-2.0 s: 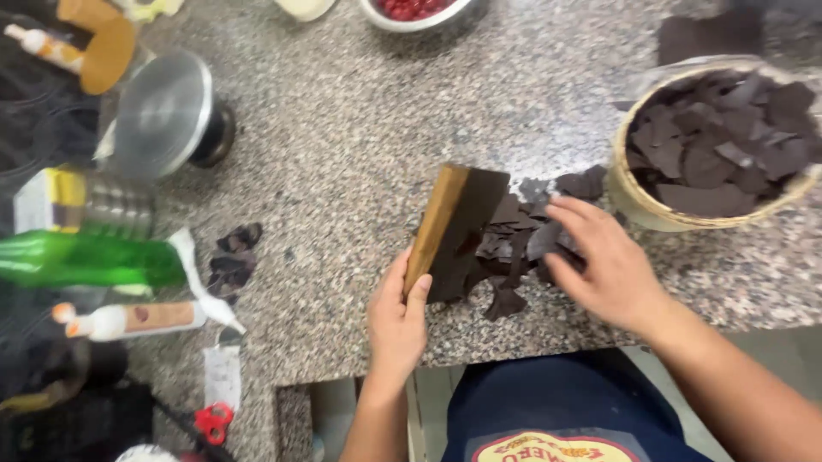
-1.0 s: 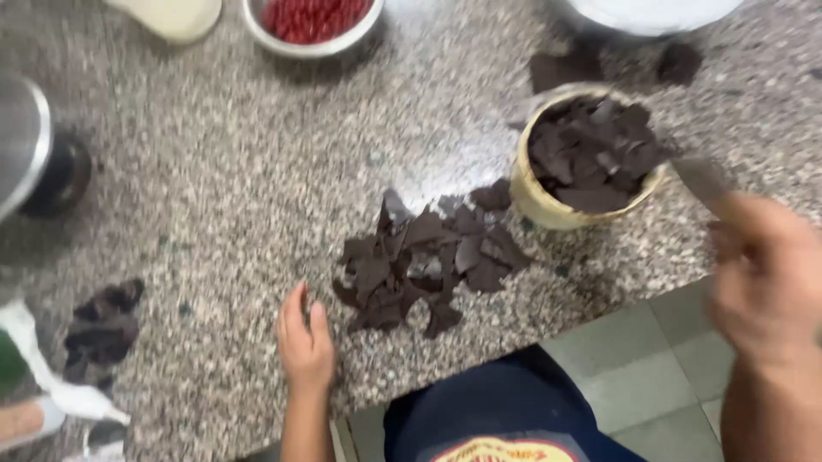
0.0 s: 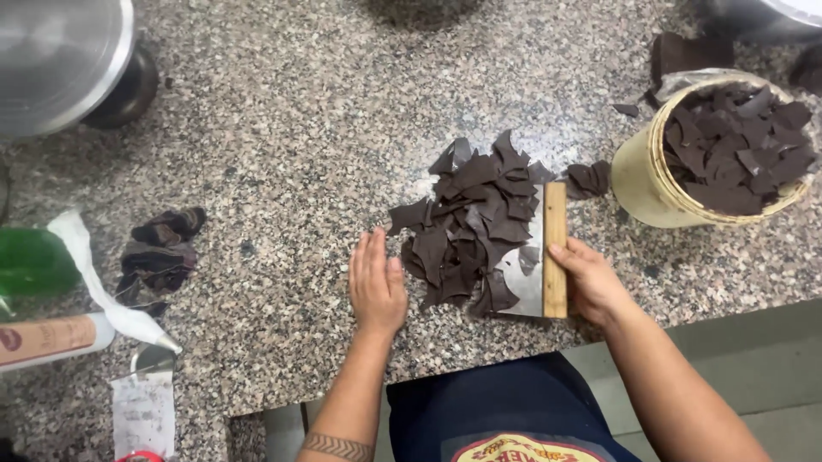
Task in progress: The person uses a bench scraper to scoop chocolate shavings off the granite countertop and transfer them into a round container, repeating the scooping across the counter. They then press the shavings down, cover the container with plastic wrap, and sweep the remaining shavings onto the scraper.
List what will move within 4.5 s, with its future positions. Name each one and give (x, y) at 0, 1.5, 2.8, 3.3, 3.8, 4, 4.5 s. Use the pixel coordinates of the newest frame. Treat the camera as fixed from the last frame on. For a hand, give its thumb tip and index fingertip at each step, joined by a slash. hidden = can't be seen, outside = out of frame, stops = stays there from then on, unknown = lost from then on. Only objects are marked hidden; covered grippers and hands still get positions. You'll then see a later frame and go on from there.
bench scraper with wooden handle: (539, 254) (526, 235) outside outside outside outside outside
pile of dark chocolate shavings: (473, 225) (474, 231) (788, 104) (439, 226) stops
left hand: (393, 259)/(376, 230) (385, 223)/(371, 202) (719, 91)/(710, 69) (738, 83)/(734, 65) (763, 191)/(763, 126) (743, 179)/(731, 122) (727, 101)/(714, 58)
right hand: (552, 247)/(541, 242) (537, 230)/(525, 228) outside outside outside outside outside

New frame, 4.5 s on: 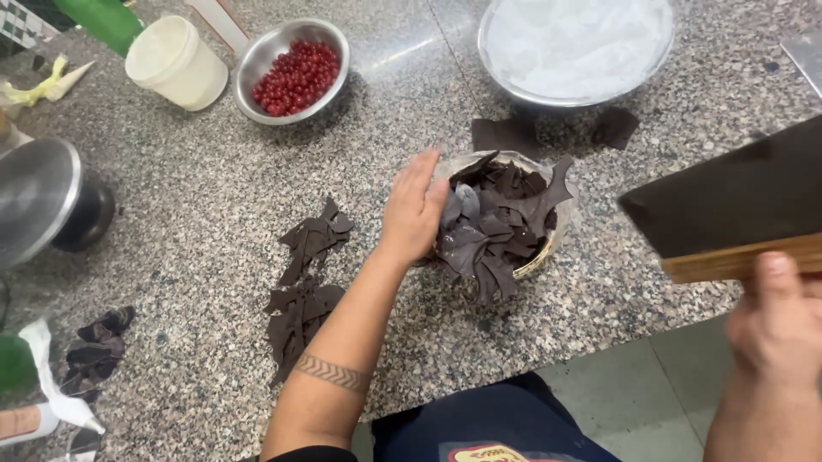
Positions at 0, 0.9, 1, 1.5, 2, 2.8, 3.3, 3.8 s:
bench scraper with wooden handle: (735, 208) (517, 131) (540, 101) (462, 174) (472, 193) (485, 183) (582, 133) (632, 123)
left hand: (442, 178)/(436, 147) (264, 323)/(277, 294) (229, 344)/(237, 321) (239, 367)/(230, 351) stops
right hand: (766, 255)/(791, 225) (541, 179)/(557, 158) (527, 163)/(549, 148) (475, 217)/(484, 187) (492, 234)/(499, 210) (514, 224)/(516, 202) (590, 183)/(605, 173) (626, 175)/(648, 167)

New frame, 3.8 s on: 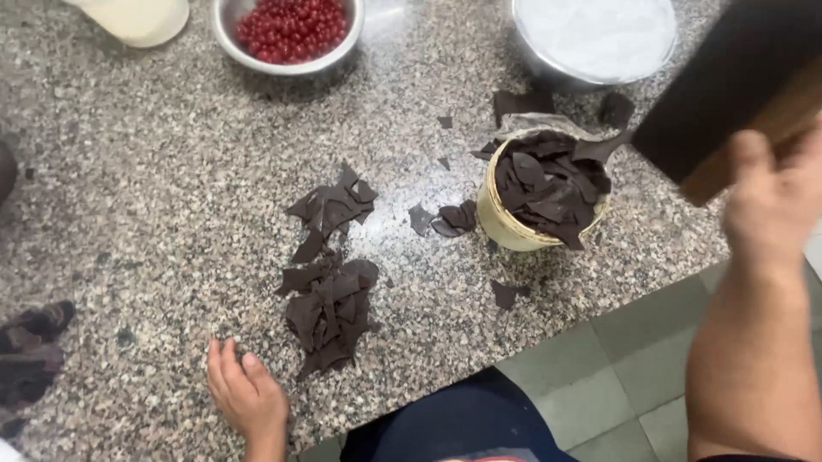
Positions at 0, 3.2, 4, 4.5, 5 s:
bench scraper with wooden handle: (738, 96) (447, 120) (576, 117) (592, 138) (598, 213)
round cream plastic container: (545, 190) hidden hidden (365, 257) (490, 135)
right hand: (725, 145)/(744, 138) (475, 142)/(458, 118) (612, 145)/(594, 126) (624, 148)/(611, 123) (615, 208)/(614, 190)

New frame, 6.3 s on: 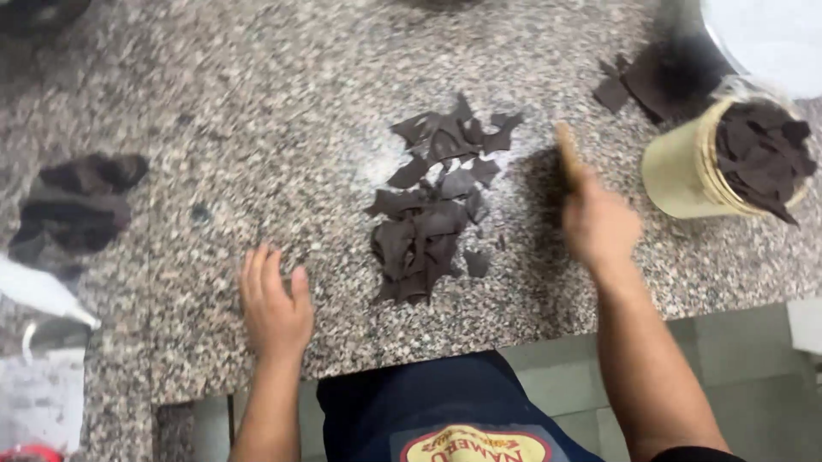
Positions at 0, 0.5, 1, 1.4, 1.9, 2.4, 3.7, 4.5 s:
bench scraper with wooden handle: (566, 157) (433, 124) (559, 171) (483, 252) (484, 251) (801, 215) (781, 224) (813, 223)
pile of dark chocolate shavings: (434, 205) (432, 219) (433, 242) (452, 241) (469, 241) (795, 191) (806, 198) outside
left hand: (299, 270)/(276, 251) (290, 272)/(265, 255) (301, 265)/(270, 243) (421, 232)/(377, 206) (421, 223)/(425, 180) (576, 177)/(581, 141) (669, 258)/(655, 197) (682, 263)/(684, 218)
right hand: (572, 197)/(578, 174) (471, 131)/(455, 111) (584, 172)/(579, 152) (492, 247)/(485, 243) (505, 255)/(490, 244) (818, 238)/(808, 215) (784, 242)/(782, 230) (811, 239)/(815, 232)

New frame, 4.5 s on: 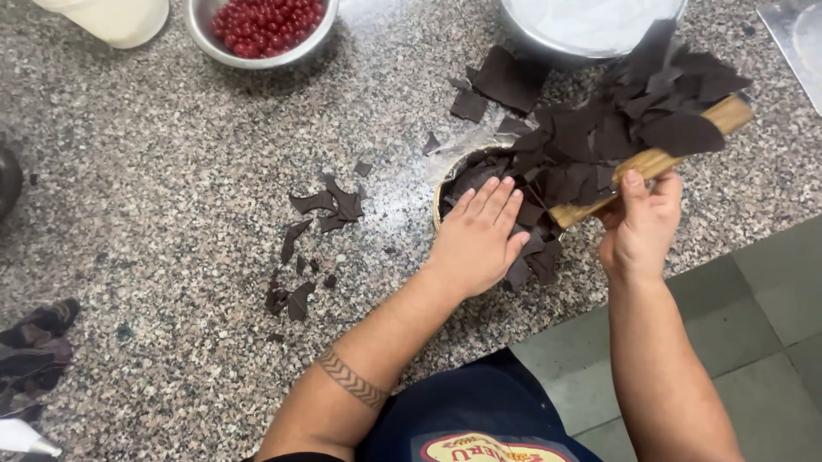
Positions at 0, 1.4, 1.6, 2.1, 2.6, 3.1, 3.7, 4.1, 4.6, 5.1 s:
bench scraper with wooden handle: (640, 154) (697, 110) (699, 115) (701, 151) (661, 181) (615, 213) (615, 213) (615, 213) (596, 221) (595, 195)
pile of dark chocolate shavings: (623, 122) (509, 210) stops
left hand: (523, 237)/(514, 192) (520, 223)/(512, 181) (517, 220)/(507, 179) (505, 197)/(507, 184) (511, 180)/(510, 169) (489, 171)/(471, 143) (408, 225)/(397, 196) (363, 267)/(356, 247) (338, 297)/(323, 277) (344, 300)/(335, 278)
right hand: (633, 172)/(644, 162) (686, 177)/(717, 157) (701, 180)/(735, 161) (705, 205)/(732, 189) (672, 208)/(676, 193) (583, 258)/(612, 213) (468, 204)/(463, 166) (503, 181)/(494, 141) (605, 225)/(660, 189) unknown

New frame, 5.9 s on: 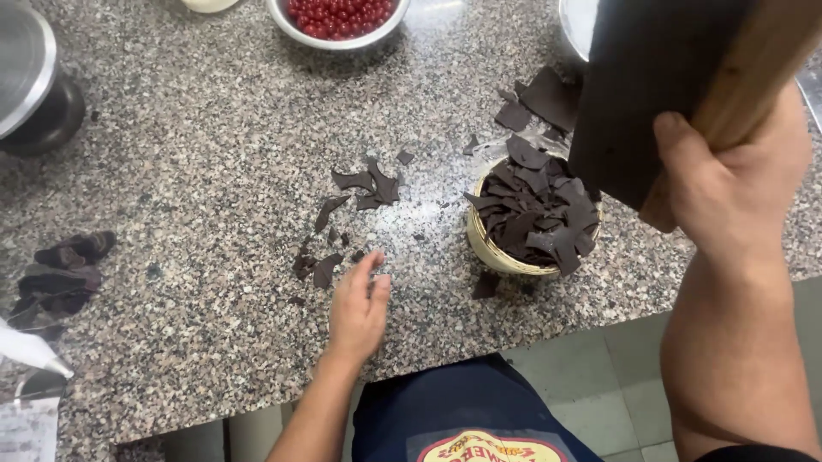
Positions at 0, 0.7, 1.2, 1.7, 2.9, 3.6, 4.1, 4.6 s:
bench scraper with wooden handle: (674, 96) (742, 233) (755, 226) (612, 155) (456, 161) (655, 202) (601, 253) (596, 301)
round cream plastic container: (533, 212) (533, 212) (519, 214) (453, 247) (321, 308) (321, 278) (490, 142) (584, 138)
pile of dark chocolate shavings: (536, 208) (536, 208) (536, 208) (477, 237) (321, 295) (344, 259) (535, 128) (594, 131)
left hand: (384, 277)/(377, 254) (546, 175)/(523, 131) (474, 204)/(460, 206) (426, 273)/(422, 257) (294, 348)/(289, 330) (305, 318)/(299, 292) (466, 189)/(459, 169) (536, 163)/(529, 175)
right hand: (674, 131)/(709, 84) (779, 252)/(771, 237) (761, 265)/(768, 257) (634, 191)/(622, 159) (499, 172)/(474, 154) (662, 210)/(669, 190) (609, 254)/(611, 233) (612, 311)/(611, 300)

